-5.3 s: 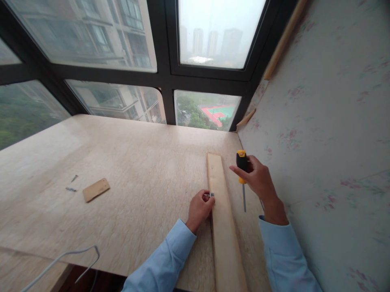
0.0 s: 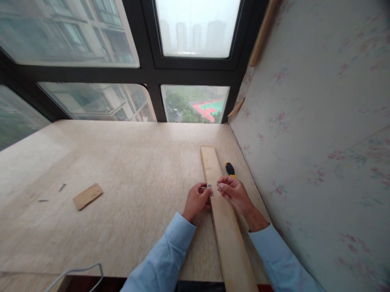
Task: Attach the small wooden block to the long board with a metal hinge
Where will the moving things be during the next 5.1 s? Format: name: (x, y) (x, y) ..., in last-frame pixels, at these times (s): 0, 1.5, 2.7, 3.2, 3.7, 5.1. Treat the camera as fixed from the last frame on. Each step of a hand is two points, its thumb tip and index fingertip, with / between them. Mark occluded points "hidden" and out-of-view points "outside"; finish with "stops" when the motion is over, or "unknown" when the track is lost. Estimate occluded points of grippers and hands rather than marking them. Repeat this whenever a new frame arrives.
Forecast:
yellow and black screwdriver: (231, 171) (231, 171) (230, 174) (242, 173) (251, 177) (245, 183)
small metal screw: (218, 187) (212, 194) stops
right hand: (218, 185)/(218, 183) (215, 193)/(210, 192) (233, 179)/(234, 179) (244, 175)/(239, 169) (247, 181)/(248, 171) (236, 189)/(238, 178)

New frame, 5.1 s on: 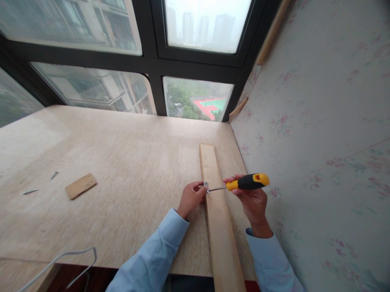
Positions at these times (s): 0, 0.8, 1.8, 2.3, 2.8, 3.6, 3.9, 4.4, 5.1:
yellow and black screwdriver: (241, 183) (225, 179) (227, 180) (228, 180) (227, 179) (227, 181) (224, 178) stops
right hand: (232, 189)/(235, 178) (223, 185)/(228, 166) (218, 184)/(230, 163) (216, 183)/(229, 164) (217, 184)/(229, 166) (223, 185)/(225, 165) (214, 181)/(224, 164) (214, 179)/(227, 173) (217, 180)/(228, 164)

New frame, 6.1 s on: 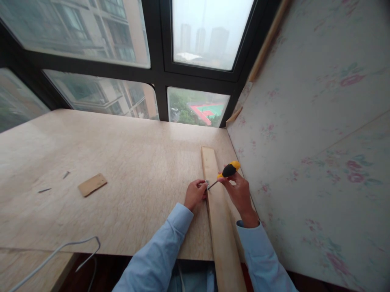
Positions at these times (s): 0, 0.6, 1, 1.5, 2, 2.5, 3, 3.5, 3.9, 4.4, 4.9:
yellow and black screwdriver: (225, 174) (225, 173) (224, 174) (224, 176) (225, 175) (224, 174) (224, 173) (223, 177) (222, 177) (223, 173) (238, 174)
right hand: (219, 177)/(221, 171) (218, 176)/(225, 164) (219, 178)/(224, 166) (221, 180)/(223, 166) (222, 179)/(228, 161) (220, 177)/(228, 160) (216, 175)/(225, 163) (216, 177)/(225, 165) (220, 181)/(224, 164) (214, 174)/(224, 162) (229, 177)/(237, 169)

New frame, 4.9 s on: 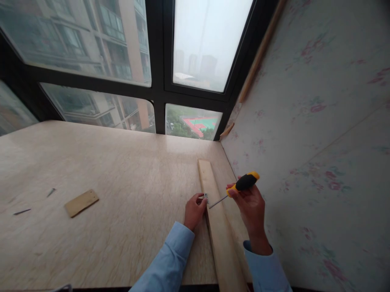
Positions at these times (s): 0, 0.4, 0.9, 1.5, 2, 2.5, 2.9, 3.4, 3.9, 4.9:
yellow and black screwdriver: (238, 186) (230, 192) (230, 193) (228, 194) stops
small wooden block: (82, 203) (82, 203) (82, 203) (82, 203) (82, 203) (82, 203) (82, 203) (82, 203) (85, 203) (108, 204)
left hand: (206, 199)/(206, 195) (207, 198)/(206, 195) (208, 199)/(204, 195) (208, 199)/(207, 196) (206, 199)/(206, 196) (207, 200)/(203, 193) (207, 206)/(205, 193) (184, 212)/(185, 202) (90, 204)/(86, 195) (116, 212)/(107, 191)
right hand: (229, 189)/(235, 180) (225, 192)/(227, 190) (228, 193)/(227, 192) (226, 196)/(226, 191) (226, 196)/(226, 190) (228, 204)/(232, 194) (224, 208)/(225, 194) (207, 204)/(206, 193) (207, 203)/(206, 195) (209, 202)/(207, 198)

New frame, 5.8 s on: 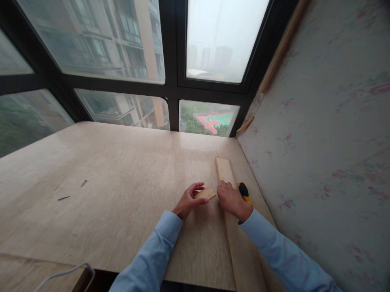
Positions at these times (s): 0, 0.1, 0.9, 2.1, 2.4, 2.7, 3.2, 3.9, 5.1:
small wooden block: (207, 194) (207, 192) (206, 192) (212, 197) stops
left hand: (208, 201)/(204, 185) (208, 199)/(204, 182) (209, 202)/(208, 183) (217, 207)/(216, 189) (213, 202)/(213, 189) (214, 194)/(210, 187) (213, 193)/(208, 186) (217, 195)/(211, 187) (221, 194)/(214, 187)
right hand: (224, 196)/(219, 194) (224, 197)/(219, 195) (226, 204)/(220, 195) (222, 203)/(220, 193) stops

